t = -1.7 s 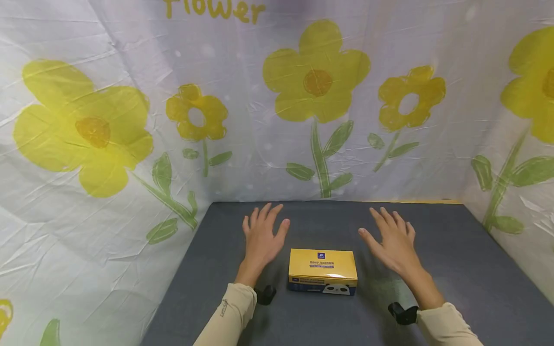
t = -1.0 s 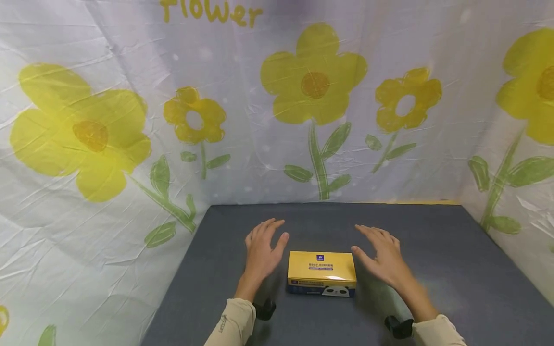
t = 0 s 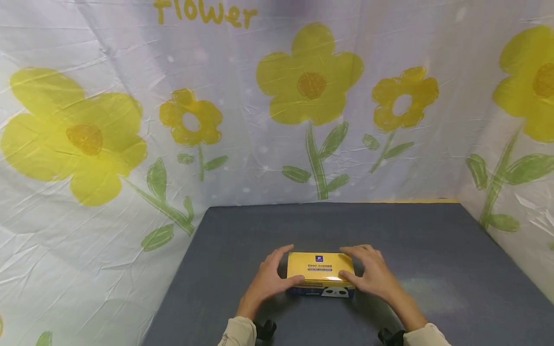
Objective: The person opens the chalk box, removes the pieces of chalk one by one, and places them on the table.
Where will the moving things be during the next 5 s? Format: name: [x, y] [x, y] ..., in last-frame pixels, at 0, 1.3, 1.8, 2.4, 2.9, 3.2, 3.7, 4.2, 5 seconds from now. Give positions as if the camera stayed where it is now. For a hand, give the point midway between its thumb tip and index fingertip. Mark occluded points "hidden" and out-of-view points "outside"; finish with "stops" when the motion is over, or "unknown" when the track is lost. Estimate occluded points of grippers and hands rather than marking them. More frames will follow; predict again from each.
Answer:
left hand: [294, 259] [294, 268] stops
right hand: [333, 261] [326, 268] [326, 269] [321, 269] [319, 270] [319, 270] [318, 270] [317, 267] [330, 265]

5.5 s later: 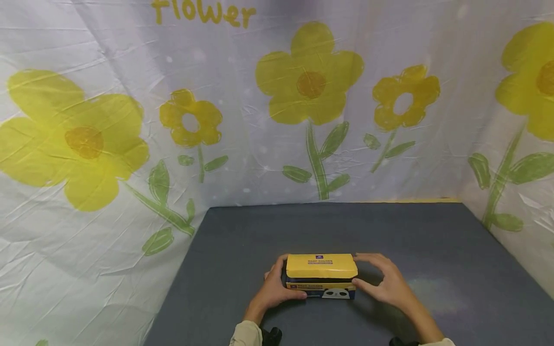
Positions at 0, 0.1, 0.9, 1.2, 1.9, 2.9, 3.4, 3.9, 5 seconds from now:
right hand: [347, 269] [348, 271] [344, 261] [339, 254] [335, 240] [333, 240] [335, 241] [338, 241] [335, 264]

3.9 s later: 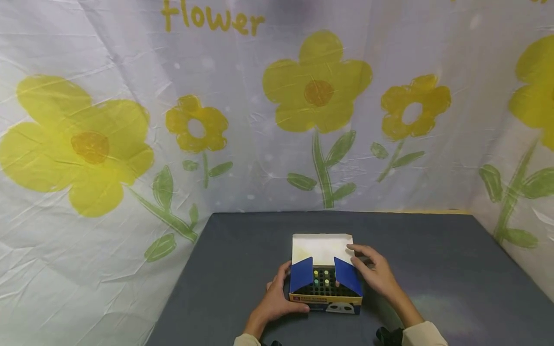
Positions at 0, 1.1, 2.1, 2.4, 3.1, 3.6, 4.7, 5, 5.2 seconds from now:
left hand: [295, 280] [298, 273] [290, 258] [280, 259] [276, 279] [284, 284] [279, 282] [282, 274] [288, 272]
right hand: [344, 251] [340, 276] [340, 264] [353, 261] [367, 282] [356, 285] [359, 284] [364, 282] [366, 281]

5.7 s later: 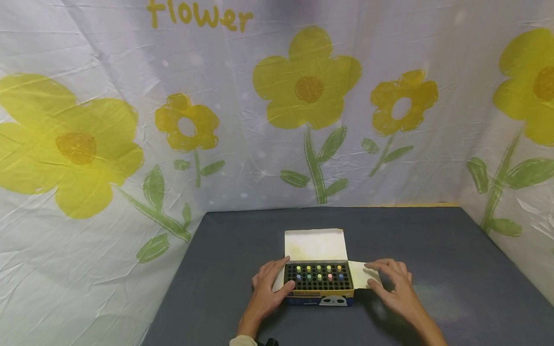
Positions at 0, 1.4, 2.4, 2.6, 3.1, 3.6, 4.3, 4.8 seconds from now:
blue chalk stick: [340, 278] [340, 278] [340, 278] [340, 278] [340, 275] [340, 272] [350, 270] [372, 274]
right hand: [360, 272] [336, 274] [332, 277] [333, 276] [333, 270] [335, 263] [345, 255] [366, 257]

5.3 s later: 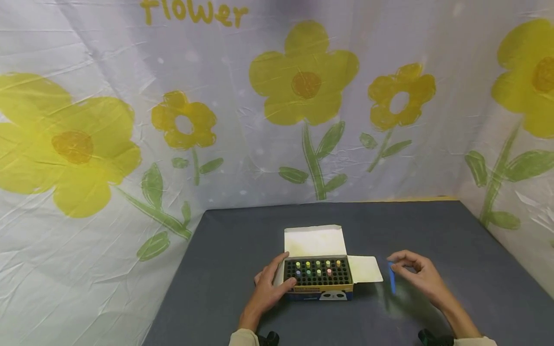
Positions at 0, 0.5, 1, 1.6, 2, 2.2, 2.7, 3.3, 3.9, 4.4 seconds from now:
blue chalk stick: [392, 278] [392, 292] [389, 296] [389, 297] stops
right hand: [385, 262] [381, 276] [376, 280] [378, 282] [379, 277] [380, 270] [371, 262] [349, 261] [336, 262] [331, 263]

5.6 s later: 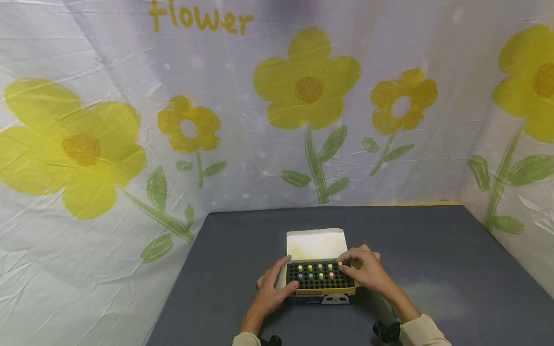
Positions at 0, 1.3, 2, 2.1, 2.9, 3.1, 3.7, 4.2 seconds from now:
yellow chalk stick: [340, 265] [344, 258] [368, 262] [373, 264] [403, 293] [401, 295] [400, 299] [400, 301]
right hand: [333, 264] [339, 248] [362, 249] [367, 251] [392, 276] [390, 279] [387, 284] [386, 286]

